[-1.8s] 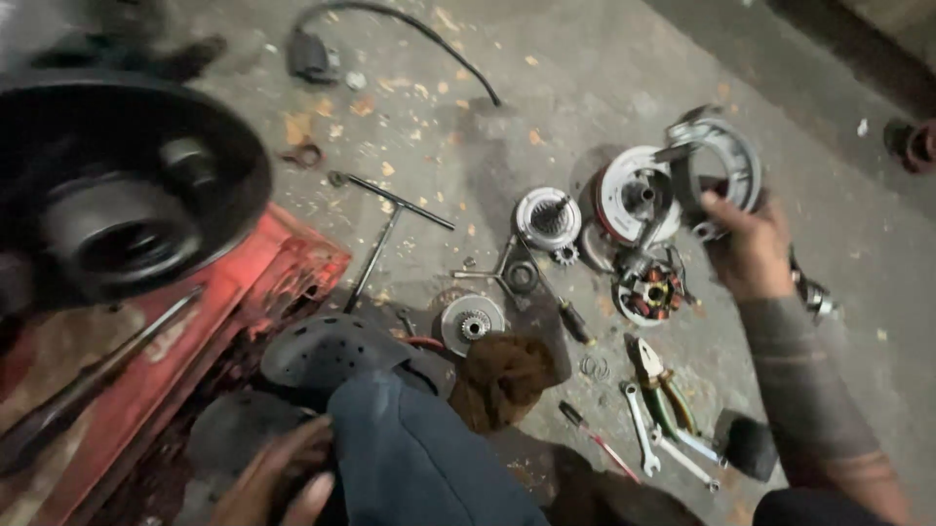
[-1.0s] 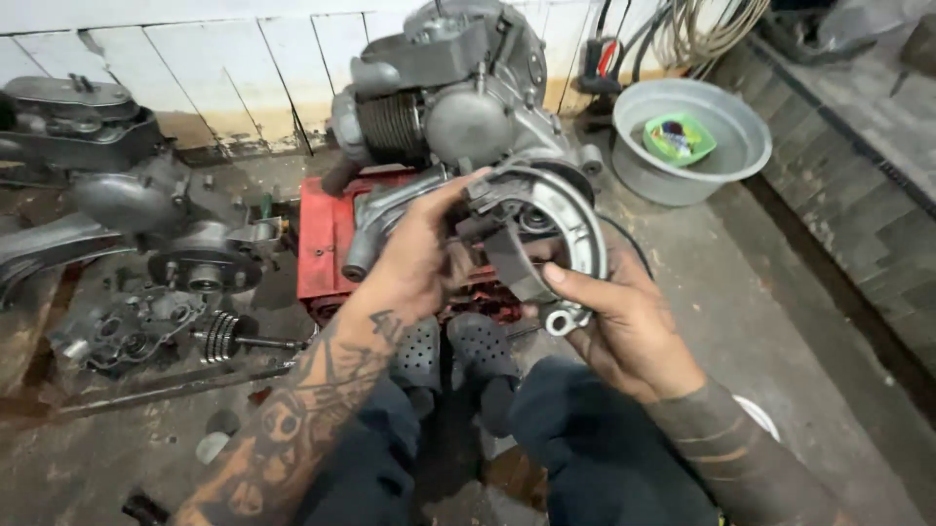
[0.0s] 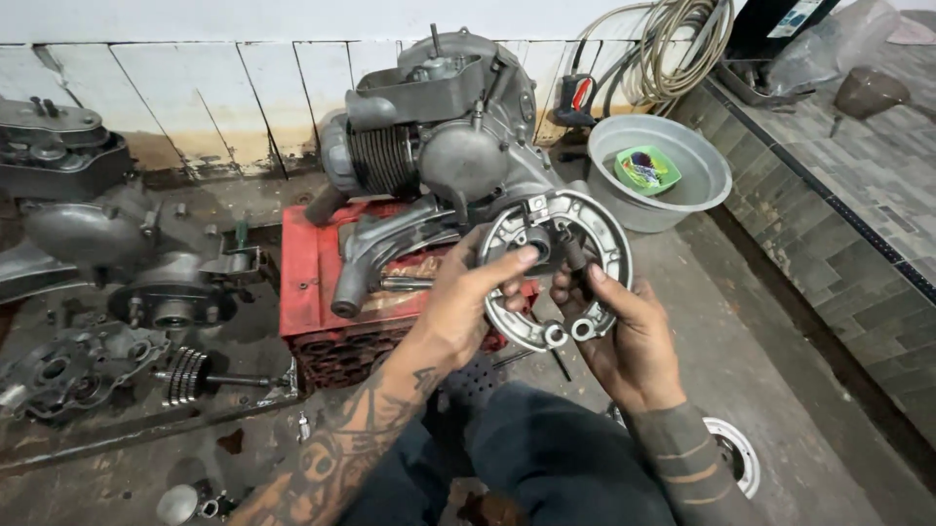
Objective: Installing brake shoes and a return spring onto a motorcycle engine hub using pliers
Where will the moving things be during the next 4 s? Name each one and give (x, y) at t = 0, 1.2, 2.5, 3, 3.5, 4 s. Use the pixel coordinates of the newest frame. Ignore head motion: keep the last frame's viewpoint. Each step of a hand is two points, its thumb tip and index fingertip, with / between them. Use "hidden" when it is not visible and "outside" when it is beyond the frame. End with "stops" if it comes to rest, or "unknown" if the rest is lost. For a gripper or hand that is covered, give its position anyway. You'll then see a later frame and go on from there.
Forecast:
curved metal brake shoe: (490, 270) (528, 287) (526, 283) (527, 295) (533, 284) (557, 284)
curved metal brake shoe with spring: (614, 256) (608, 333) (627, 347) (635, 350) (620, 331) (632, 292)
small coiled return spring: (573, 251) (586, 289) (592, 295) (592, 305) (586, 298) (588, 273)
left hand: (536, 252)/(519, 244) (571, 311)/(556, 280) (548, 292)/(546, 271) (558, 312)/(561, 286) (562, 301)/(554, 283) (589, 300)/(566, 265)
right hand: (595, 271)/(580, 261) (598, 301)/(605, 274) (628, 308)/(625, 304) (628, 317)/(621, 306) (615, 309)/(613, 287) (611, 284)/(627, 272)

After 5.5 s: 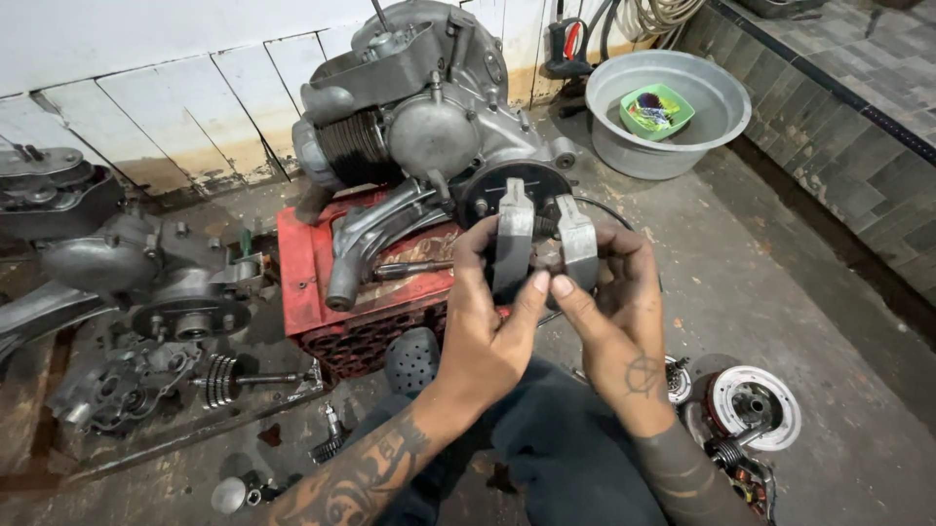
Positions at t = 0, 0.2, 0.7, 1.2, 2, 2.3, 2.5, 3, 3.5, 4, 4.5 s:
curved metal brake shoe: (512, 248) (523, 245) (549, 260) (533, 273) (579, 296) (586, 313) (585, 297) (568, 278) (549, 271) (510, 253) (501, 274)
curved metal brake shoe with spring: (579, 251) (588, 247) (589, 274) (518, 246) (541, 255) (536, 268) (545, 268) (549, 261) (540, 255) (506, 268) (467, 255)
left hand: (547, 281)/(510, 218) (560, 303)/(518, 208) (557, 298)/(563, 228) (565, 298)/(596, 259) (566, 295)/(526, 233) (552, 358)/(514, 203) (552, 345)/(535, 222) (528, 317)/(522, 216) (523, 291)/(504, 224) (514, 274)/(493, 210) (503, 296)/(488, 246)
right hand: (552, 281)/(584, 233) (562, 281)/(588, 242) (586, 299)/(586, 226) (603, 295)/(580, 242) (653, 273)/(616, 224) (670, 266)/(615, 229) (665, 261)/(604, 224) (643, 266)/(584, 232) (626, 265)/(587, 219) (518, 275)/(528, 215) (503, 287)/(510, 260)

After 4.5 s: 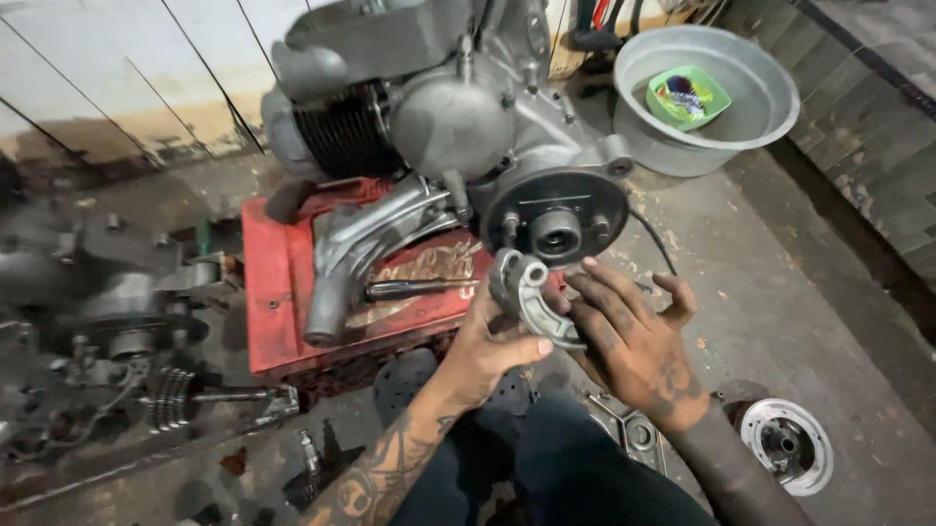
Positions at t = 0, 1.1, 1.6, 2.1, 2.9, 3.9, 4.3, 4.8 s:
curved metal brake shoe: (553, 321) (546, 308) (540, 311) (542, 315) (543, 309) (552, 297) stops
curved metal brake shoe with spring: (509, 292) (537, 284) (533, 284) (542, 276) (547, 272) (560, 263) stops
left hand: (555, 352)/(534, 280) (502, 295)/(503, 269) (495, 300)/(499, 264) (494, 301)/(498, 265) (502, 299)/(502, 258) (514, 300)/(512, 254) (513, 285)/(519, 252) (512, 289)/(516, 245)
right hand: (556, 340)/(566, 304) (558, 293)/(551, 284) (567, 293)/(550, 282) (561, 305)/(548, 292) (568, 298)/(552, 283) (571, 280)/(556, 267) (574, 282)/(559, 271) (578, 293)/(559, 272)

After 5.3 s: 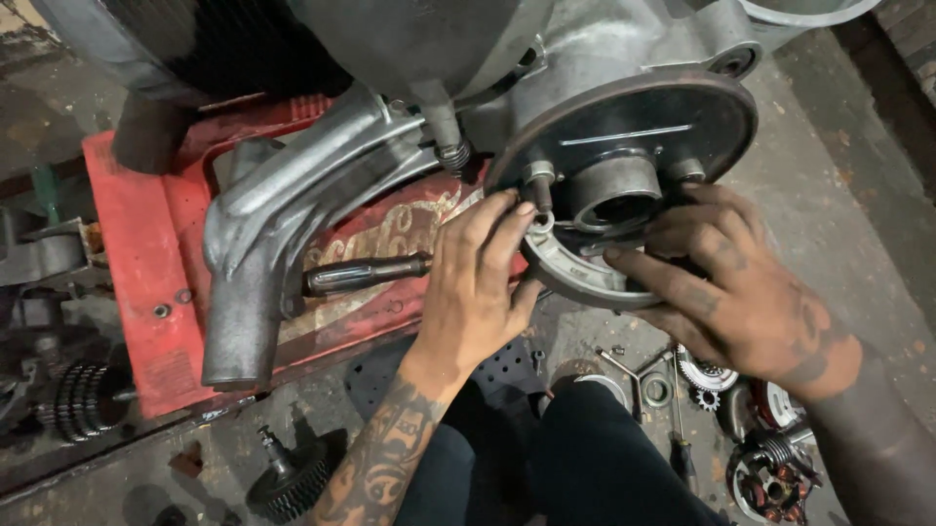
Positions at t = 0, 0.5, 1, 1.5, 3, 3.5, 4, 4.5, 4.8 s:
curved metal brake shoe: (600, 285) (606, 282) (614, 261) (634, 205) (664, 195) (666, 212) (634, 190) (618, 192) (609, 190)
left hand: (535, 271)/(528, 207) (557, 240)/(545, 166) (567, 258)/(592, 125) (561, 257)/(584, 88) (628, 209)/(632, 167) (637, 222)/(621, 190) (598, 184)/(598, 166) (621, 196)/(591, 174) (620, 195)/(591, 173)
right hand: (635, 317)/(614, 251) (651, 319)/(631, 254) (646, 301)/(648, 243) (661, 237)/(674, 178) (736, 233)/(801, 124) (576, 292)/(632, 241) (684, 267)/(736, 198) (683, 201)/(709, 200) (669, 202)/(696, 200)

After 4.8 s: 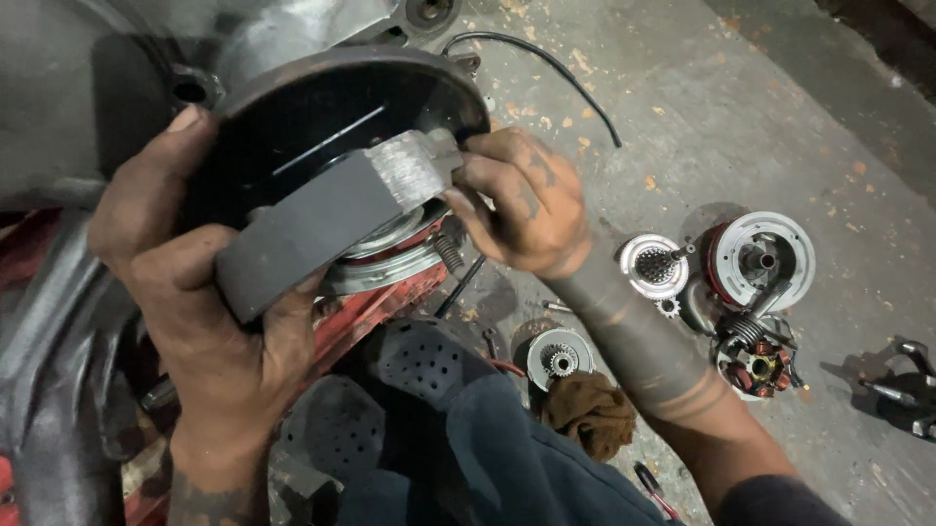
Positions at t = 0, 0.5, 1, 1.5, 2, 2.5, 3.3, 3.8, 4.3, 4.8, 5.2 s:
curved metal brake shoe: (331, 222) (327, 211) (372, 203) (370, 200) (351, 201) (326, 188) (226, 107) (288, 128) (303, 132) (312, 187) (418, 259)
small coiled return spring: (449, 253) (449, 253) (449, 253) (449, 253) (449, 253) (449, 253) (449, 253) (449, 253) (449, 253) (456, 247) (468, 264)
left hand: (325, 233)/(236, 246) (320, 233)/(238, 234) (353, 229)/(293, 231) (368, 230)/(303, 225) (352, 235)/(289, 228) (323, 245)/(252, 221) (223, 210)/(154, 171) (295, 205)/(238, 172) (302, 196)/(236, 165) (280, 270)/(223, 231) (412, 307)/(373, 281)
right hand: (443, 183)/(463, 170) (486, 167)/(467, 48) (485, 164)/(462, 87) (487, 179)/(459, 86) (514, 142)/(473, 45) (513, 231)/(528, 155) (513, 260)/(528, 194) (504, 262)/(516, 196) (491, 267)/(499, 197) (462, 284)/(476, 222) (450, 279)/(470, 250)

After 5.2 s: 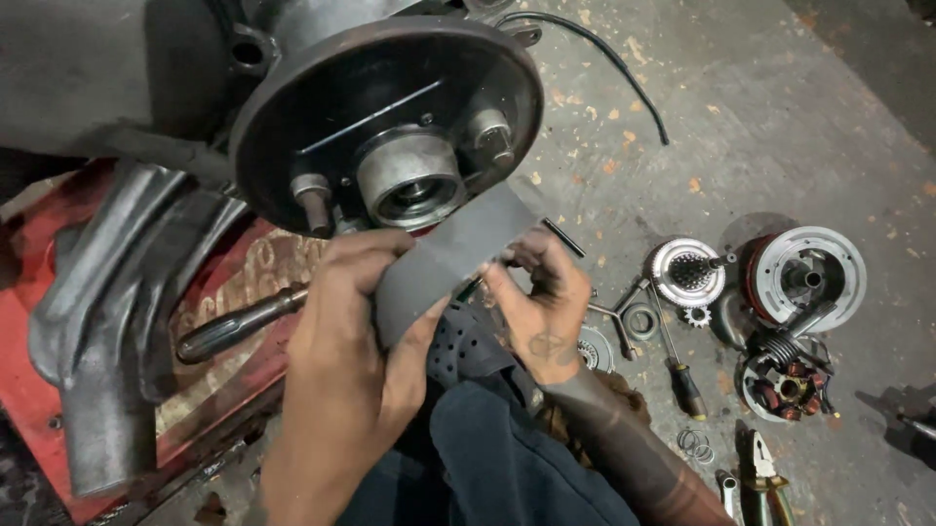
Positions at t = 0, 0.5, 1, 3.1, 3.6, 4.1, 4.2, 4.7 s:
curved metal brake shoe: (450, 251) (444, 237) (456, 231) hidden hidden hidden hidden (470, 243)
small coiled return spring: (497, 260) (488, 243) hidden hidden hidden hidden hidden hidden
left hand: (438, 299)/(403, 268) (432, 282)/(402, 255) (434, 293)/(413, 249) (422, 304)/(406, 296) (430, 307)/(413, 298) (429, 305)/(412, 290) (438, 301)/(407, 271) (435, 316)/(402, 272)
right hand: (477, 273)/(501, 246) (477, 255)/(494, 227) (482, 241)/(490, 228) unknown

